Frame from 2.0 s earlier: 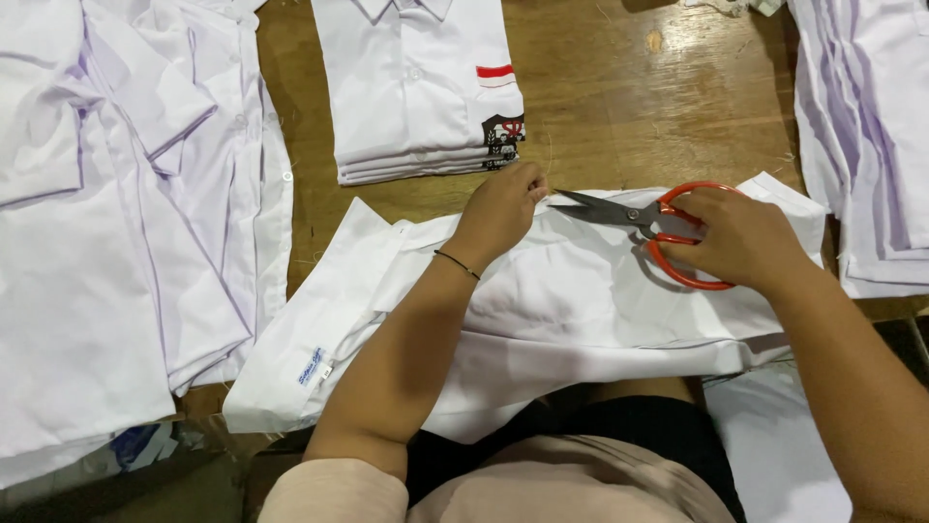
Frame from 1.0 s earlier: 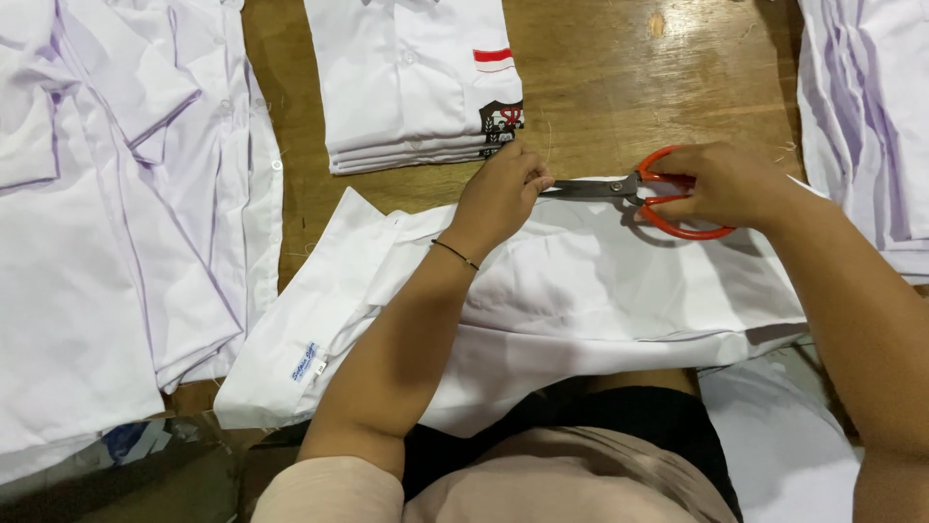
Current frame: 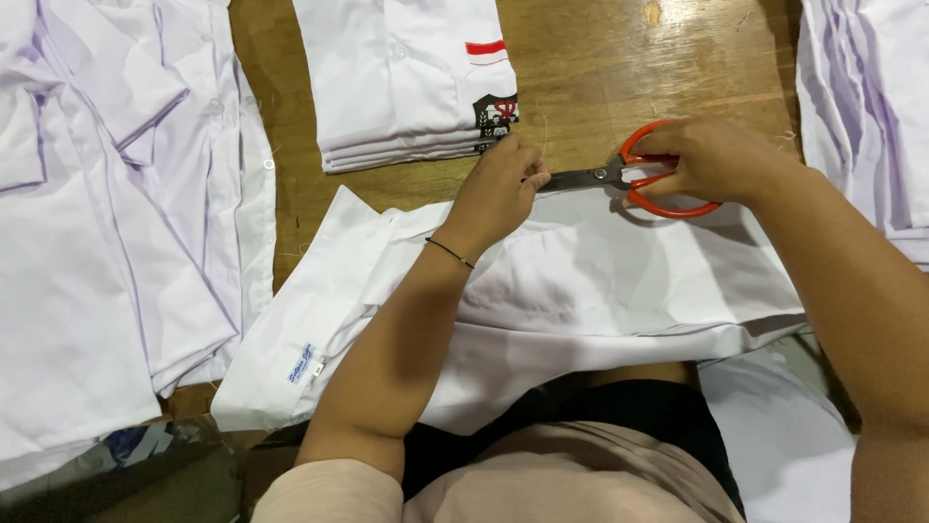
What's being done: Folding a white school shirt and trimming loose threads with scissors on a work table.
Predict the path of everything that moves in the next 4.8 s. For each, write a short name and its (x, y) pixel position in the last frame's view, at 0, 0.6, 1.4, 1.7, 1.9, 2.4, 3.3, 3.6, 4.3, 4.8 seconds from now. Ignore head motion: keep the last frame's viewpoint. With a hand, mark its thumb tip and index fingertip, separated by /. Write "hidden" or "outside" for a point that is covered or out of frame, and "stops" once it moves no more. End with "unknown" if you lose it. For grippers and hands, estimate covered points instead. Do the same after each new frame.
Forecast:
red-handled scissors: (618, 174) (686, 161) (716, 171) (691, 209) (694, 204) (699, 193) (692, 241) (665, 296) (652, 277) (648, 264)
left hand: (542, 176)/(539, 181) (537, 143)/(529, 170) (589, 215)/(580, 194) (610, 222)/(612, 196) (605, 220)/(611, 199) (600, 212)/(602, 205) (589, 188)/(587, 197) (596, 182)/(596, 187) (609, 182)/(603, 186) (606, 183)/(599, 189)
right hand: (642, 190)/(640, 170) (706, 193)/(712, 176) (708, 187)/(687, 194) (686, 226)/(664, 225) (688, 223)/(664, 222) (694, 209)/(668, 215) (690, 256)/(675, 265) (690, 296)/(647, 332) (686, 266)/(631, 312) (681, 257)/(628, 305)

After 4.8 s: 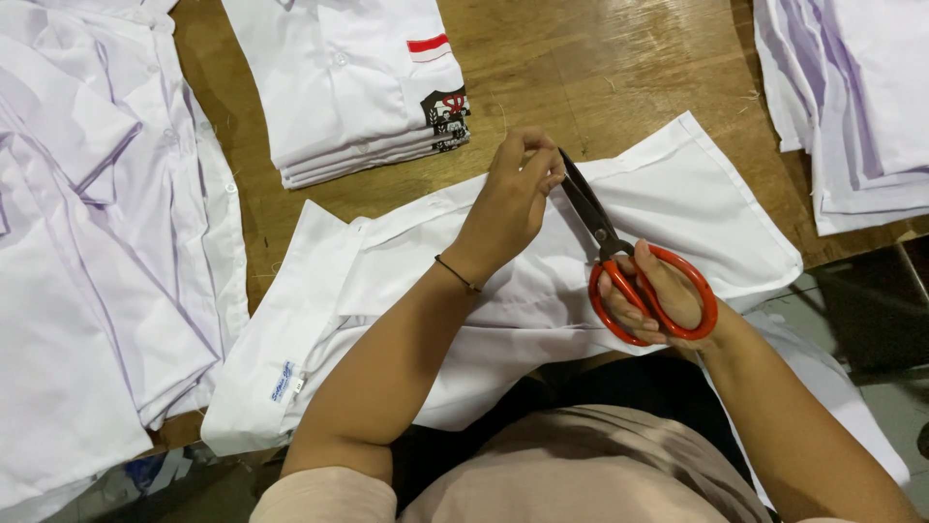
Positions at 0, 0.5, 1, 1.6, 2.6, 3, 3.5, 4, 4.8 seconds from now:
red-handled scissors: (614, 248) (637, 240) (758, 166) (678, 115) (730, 108) (744, 151) (739, 161) stops
left hand: (560, 173)/(554, 179) (534, 156)/(534, 169) (567, 188)/(565, 157) (610, 189)/(593, 190) (635, 166)/(633, 165) (644, 160)/(629, 162) (645, 175)/(632, 167) (639, 167)/(626, 171) (639, 146)/(629, 162)
right hand: (645, 238)/(600, 291) (682, 233)/(615, 280) (726, 179)/(745, 145) (689, 165)/(704, 135) (712, 150)/(737, 139) (740, 192)/(750, 174) (727, 203)/(743, 184) (731, 203)/(746, 183) (727, 205)/(739, 185)

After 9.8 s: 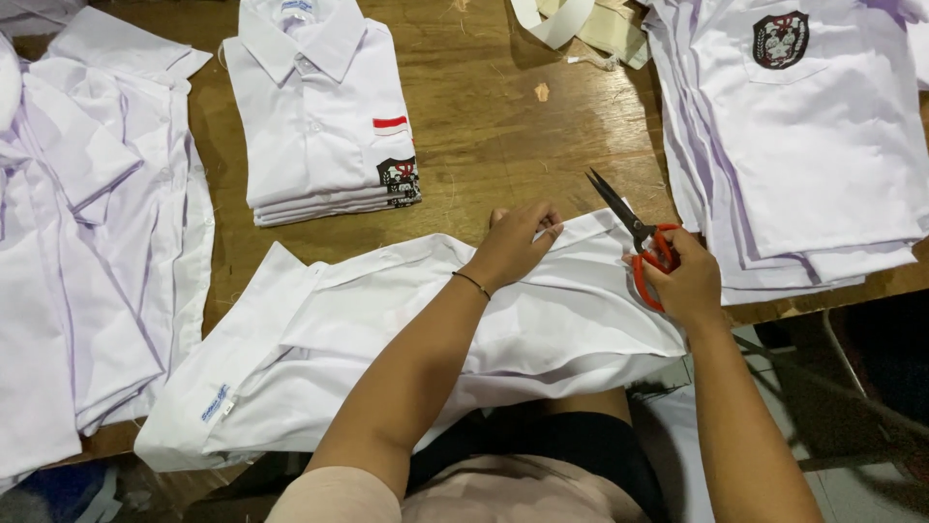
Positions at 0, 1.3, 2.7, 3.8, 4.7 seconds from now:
red-handled scissors: (640, 232) (643, 234) (672, 229) (651, 250) (632, 246)
white school shirt with blue collar label: (436, 331) (436, 332) (446, 323) (442, 312) (446, 312)
right hand: (638, 263)/(652, 242) (639, 263)/(655, 242) (652, 258)/(673, 242) (661, 274)/(679, 249) (638, 270)/(656, 240)

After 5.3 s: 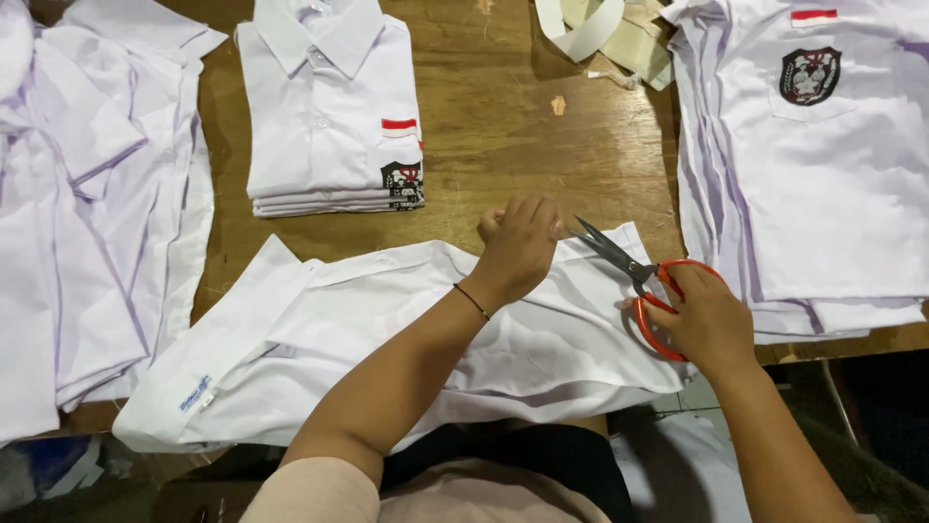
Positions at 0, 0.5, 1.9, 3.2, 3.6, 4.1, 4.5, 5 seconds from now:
red-handled scissors: (642, 273) (624, 292) (561, 283) (511, 307) stops
white school shirt with blue collar label: (428, 330) (417, 348) (368, 367) (403, 354) (402, 353) (413, 357) (400, 359) (398, 362)
left hand: (558, 224)/(553, 229) (461, 272)/(453, 266) (315, 306)/(314, 282) (366, 273)/(361, 267) (309, 251)/(295, 257) (252, 305)/(233, 264) (223, 284)/(231, 291) (281, 303)/(285, 282)
right hand: (640, 310)/(668, 278) (621, 325)/(639, 310) (555, 309)/(581, 314) (510, 334)/(530, 315) stops

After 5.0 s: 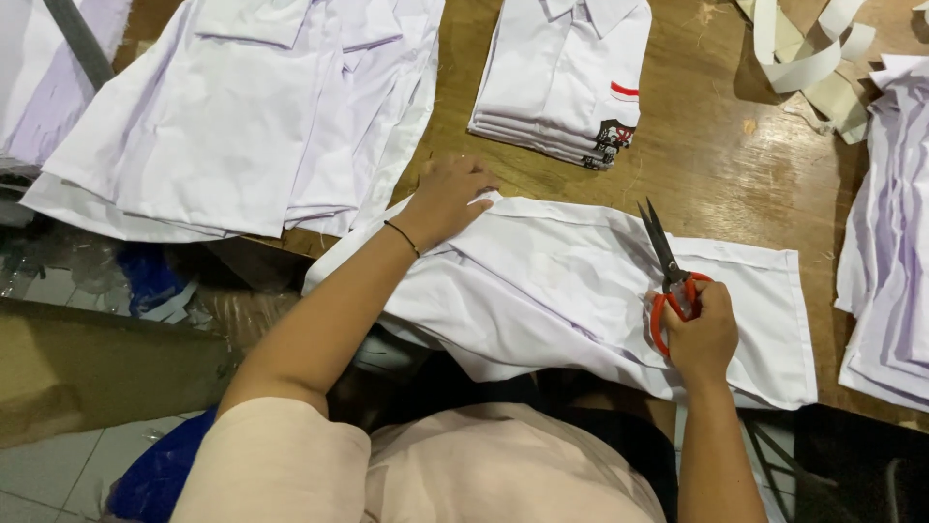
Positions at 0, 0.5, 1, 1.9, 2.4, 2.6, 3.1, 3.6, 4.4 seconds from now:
red-handled scissors: (674, 276) (673, 276) (672, 276) (631, 252) (536, 168) (510, 166) (532, 156) (574, 112) (570, 106)
white school shirt with blue collar label: (562, 289) (562, 288) (565, 289) (562, 283) (559, 280) (557, 277) (561, 273) (552, 260) (551, 259)
left hand: (488, 202)/(494, 188) (494, 198)/(494, 194) (493, 201)/(494, 190) (495, 179)/(487, 186) (488, 203)/(491, 182) (488, 203)/(488, 189) (457, 205)/(438, 129) (447, 154)/(446, 148) (436, 203)/(438, 196)
right hand: (663, 302)/(691, 289) (664, 301)/(691, 289) (664, 301)/(689, 289) (618, 276)/(645, 264) (526, 200)/(546, 185) (510, 203)/(523, 182) (513, 194)/(534, 173) (531, 162)/(566, 142) (552, 153)/(574, 138)

